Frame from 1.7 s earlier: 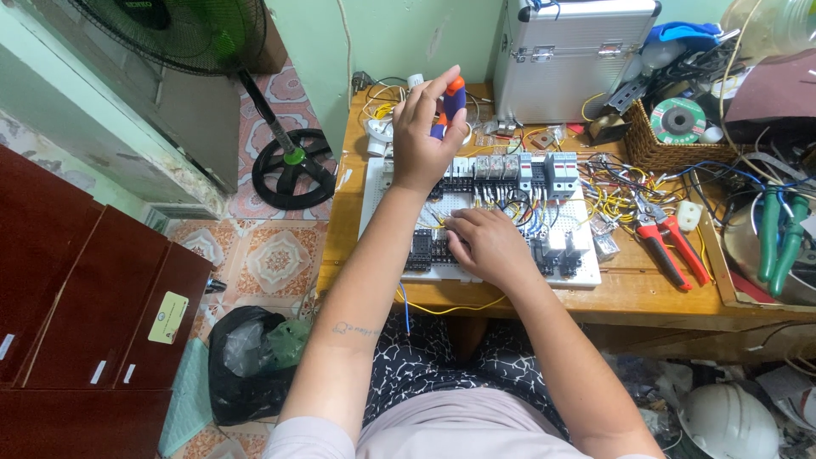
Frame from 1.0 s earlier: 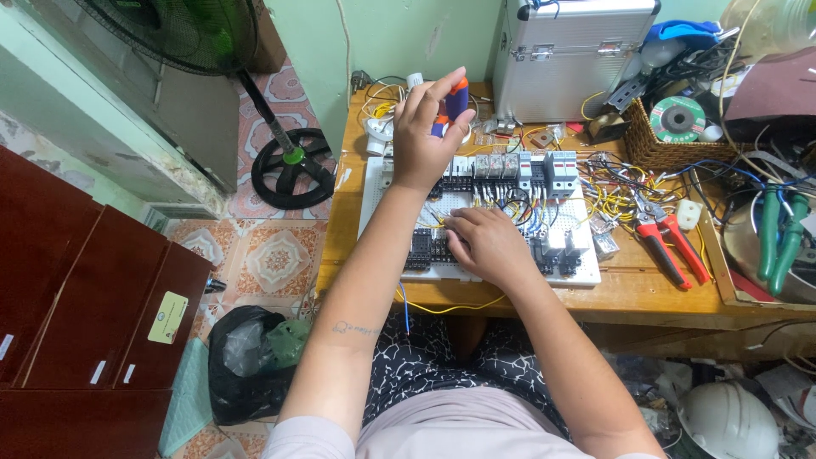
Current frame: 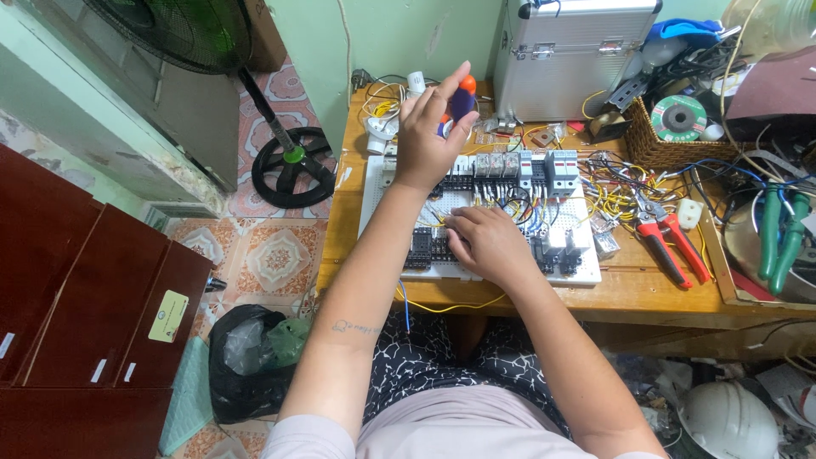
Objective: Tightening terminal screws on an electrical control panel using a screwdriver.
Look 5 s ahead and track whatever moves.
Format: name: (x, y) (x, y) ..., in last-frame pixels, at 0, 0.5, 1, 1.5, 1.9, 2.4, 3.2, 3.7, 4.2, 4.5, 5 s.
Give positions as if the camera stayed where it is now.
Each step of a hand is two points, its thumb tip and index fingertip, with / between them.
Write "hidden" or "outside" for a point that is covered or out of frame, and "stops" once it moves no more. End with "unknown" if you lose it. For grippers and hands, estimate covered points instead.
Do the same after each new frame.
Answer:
orange and purple screwdriver: (462, 106) (462, 110) (457, 104) (473, 99) (540, 133) (561, 121) (601, 99) (498, 85) (465, 96) stops
left hand: (475, 113)/(464, 70) (477, 117)/(472, 78) (474, 111)/(461, 68) (476, 115)/(467, 71) (487, 138)/(489, 108) (474, 145)/(474, 125) (367, 180)/(372, 172) (377, 166)/(375, 152) (386, 165)/(380, 151) stops
right hand: (449, 233)/(445, 223) (449, 232)/(446, 222) (449, 232)/(445, 222) (449, 232)/(446, 222) (446, 233)/(446, 224) (523, 171)/(510, 154) (593, 105)/(603, 84) (507, 87)/(511, 50) (467, 100)/(469, 62) (463, 102)/(463, 64) (463, 104)/(463, 66)

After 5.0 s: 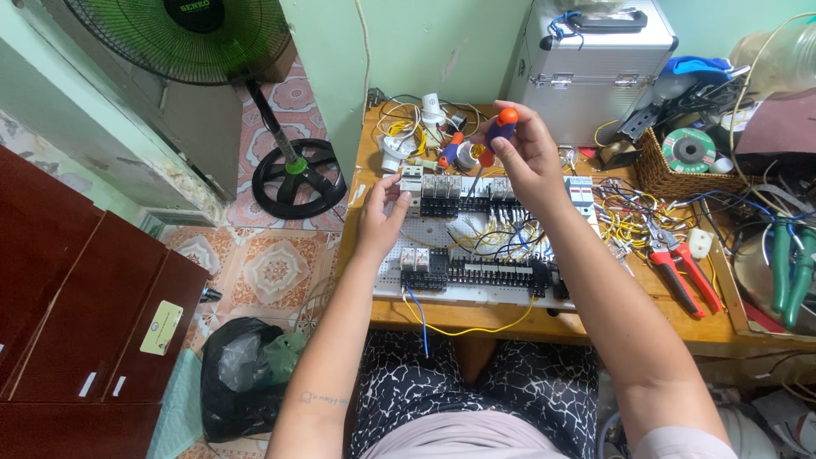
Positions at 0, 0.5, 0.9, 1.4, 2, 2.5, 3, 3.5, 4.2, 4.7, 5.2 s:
left hand: (407, 194)/(400, 177) (415, 204)/(402, 166) (418, 209)/(404, 167) stops
right hand: (493, 140)/(494, 103) (485, 138)/(495, 97) (513, 128)/(505, 100) (500, 139)/(505, 111) (500, 136)/(494, 105) (493, 142)/(506, 111) (496, 144)/(505, 102) (492, 152)/(504, 111) (481, 162)/(487, 131) (468, 167)/(482, 142) (472, 165)/(489, 142)

